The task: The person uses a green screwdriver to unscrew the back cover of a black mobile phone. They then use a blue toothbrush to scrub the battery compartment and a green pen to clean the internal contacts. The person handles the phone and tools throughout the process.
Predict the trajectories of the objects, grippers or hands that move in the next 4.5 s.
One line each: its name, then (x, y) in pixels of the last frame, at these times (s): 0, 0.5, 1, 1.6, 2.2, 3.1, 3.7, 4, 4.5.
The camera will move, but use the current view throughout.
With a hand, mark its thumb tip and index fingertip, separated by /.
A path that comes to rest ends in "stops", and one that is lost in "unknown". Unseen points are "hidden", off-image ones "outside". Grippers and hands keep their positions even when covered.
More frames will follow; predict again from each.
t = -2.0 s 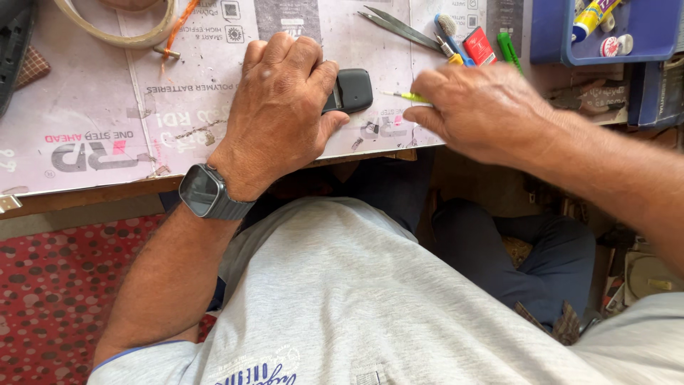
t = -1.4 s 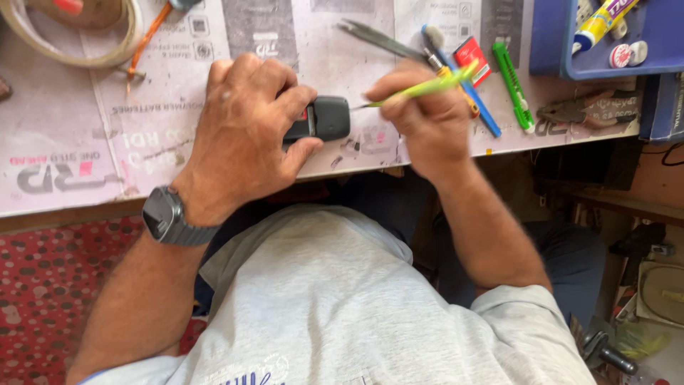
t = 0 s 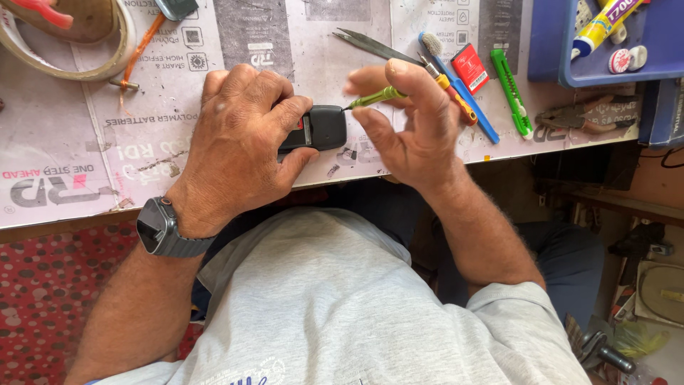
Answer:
green screwdriver: (382, 95) (395, 80) (383, 99) (349, 115) (346, 112) (357, 112) (354, 108) (342, 115) (353, 112)
left hand: (317, 156)/(310, 106) (315, 157)/(308, 106) (317, 159)/(311, 106) (313, 162)/(308, 113) (308, 157)/(292, 124) (280, 139)/(287, 121) (305, 158)/(293, 123) (306, 160)/(295, 129) (303, 162)/(290, 124)
right hand: (360, 112)/(391, 68) (386, 83)/(428, 46) (359, 112)/(371, 73) (363, 118)/(390, 107) (378, 108)/(401, 104) (372, 119)/(389, 115) (367, 118)/(388, 111) (366, 120)/(379, 105) (367, 116)/(374, 108)

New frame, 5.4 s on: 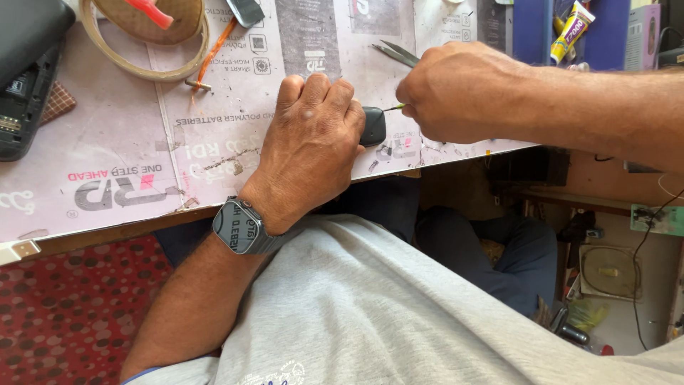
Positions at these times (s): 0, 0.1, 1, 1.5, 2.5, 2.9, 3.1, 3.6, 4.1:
right hand: (423, 114)/(427, 108) (425, 114)/(436, 103) (416, 107)/(420, 101) (423, 102)/(410, 100) (411, 111)/(422, 103) (414, 106)/(418, 102) (418, 105)/(426, 98) (420, 100)/(427, 103) (411, 112)/(427, 105)

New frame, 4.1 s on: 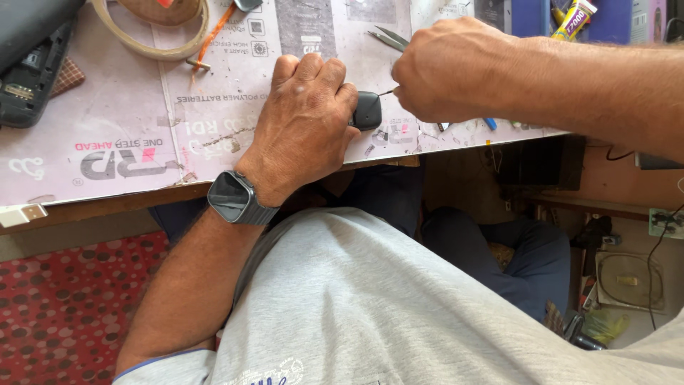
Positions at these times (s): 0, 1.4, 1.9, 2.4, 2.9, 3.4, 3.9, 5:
right hand: (405, 96)/(422, 91) (402, 90)/(418, 80) (401, 97)/(431, 88) (405, 100)/(426, 89) (398, 99)/(427, 87) (410, 96)/(415, 78) (399, 83)/(399, 68) (403, 93)/(394, 78)

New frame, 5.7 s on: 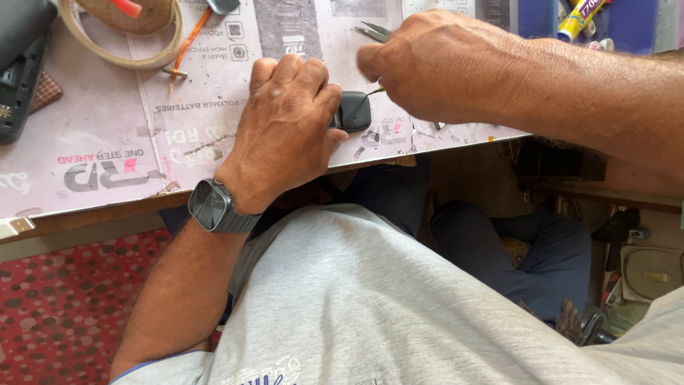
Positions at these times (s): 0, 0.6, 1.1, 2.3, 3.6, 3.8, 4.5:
green screwdriver: (381, 89) (382, 93) (382, 91) (400, 97) (359, 86) (355, 88) (334, 94)
black mobile phone: (344, 111) (342, 113) (342, 113) (339, 115) (329, 112) (329, 114) (324, 115)
left hand: (345, 139)/(334, 107) (346, 141)/(340, 95) (346, 140)/(339, 97) (348, 141)/(343, 91) (324, 141)/(315, 92) stops
right hand: (385, 83)/(379, 74) (401, 87)/(391, 71) (383, 92)/(369, 70) (419, 101)/(408, 95) (366, 91)/(377, 85) (370, 88)/(378, 86) (366, 84)/(359, 84)

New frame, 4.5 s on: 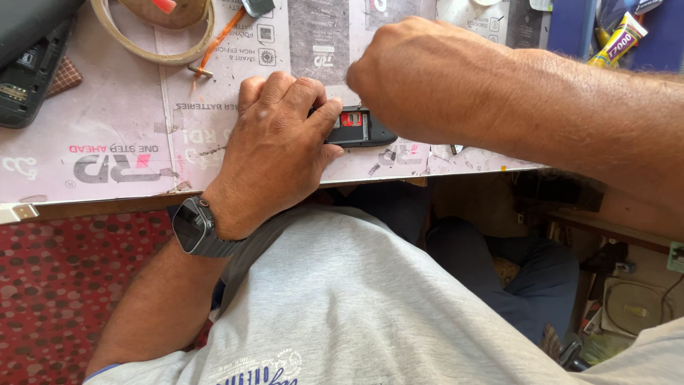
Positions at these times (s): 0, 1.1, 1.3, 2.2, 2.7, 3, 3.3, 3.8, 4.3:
green screwdriver: (360, 107) (376, 102) (371, 105) (377, 101) (369, 105) (374, 104) (384, 102) (378, 103) (373, 103)
right hand: (394, 101)/(387, 99) (386, 115)/(407, 107) (375, 106)/(404, 106) (385, 112)/(406, 108) (377, 109)/(405, 104) (392, 107)/(394, 98) (384, 111)/(413, 104) (400, 118)/(406, 100) (374, 114)/(399, 109)

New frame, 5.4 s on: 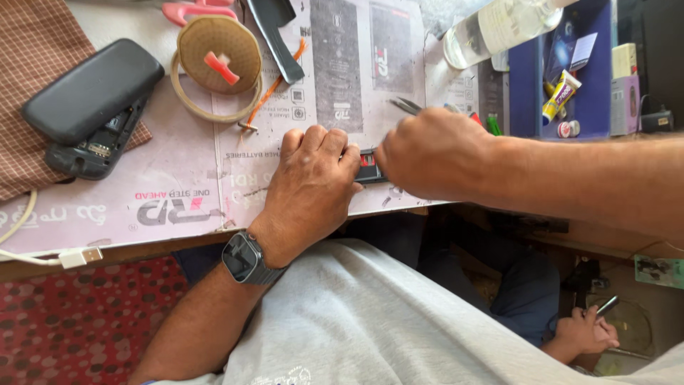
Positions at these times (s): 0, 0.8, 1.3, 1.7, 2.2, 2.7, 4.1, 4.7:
green screwdriver: hidden hidden (384, 150) (376, 149) (376, 150) (366, 153) (367, 152) (377, 150)
right hand: (405, 160)/(407, 146) (408, 163)/(420, 158) (396, 147)/(387, 144) (389, 152)/(403, 146) (389, 150)/(393, 139) (396, 165)/(394, 156) (409, 160)/(395, 142) (391, 156)/(384, 140)

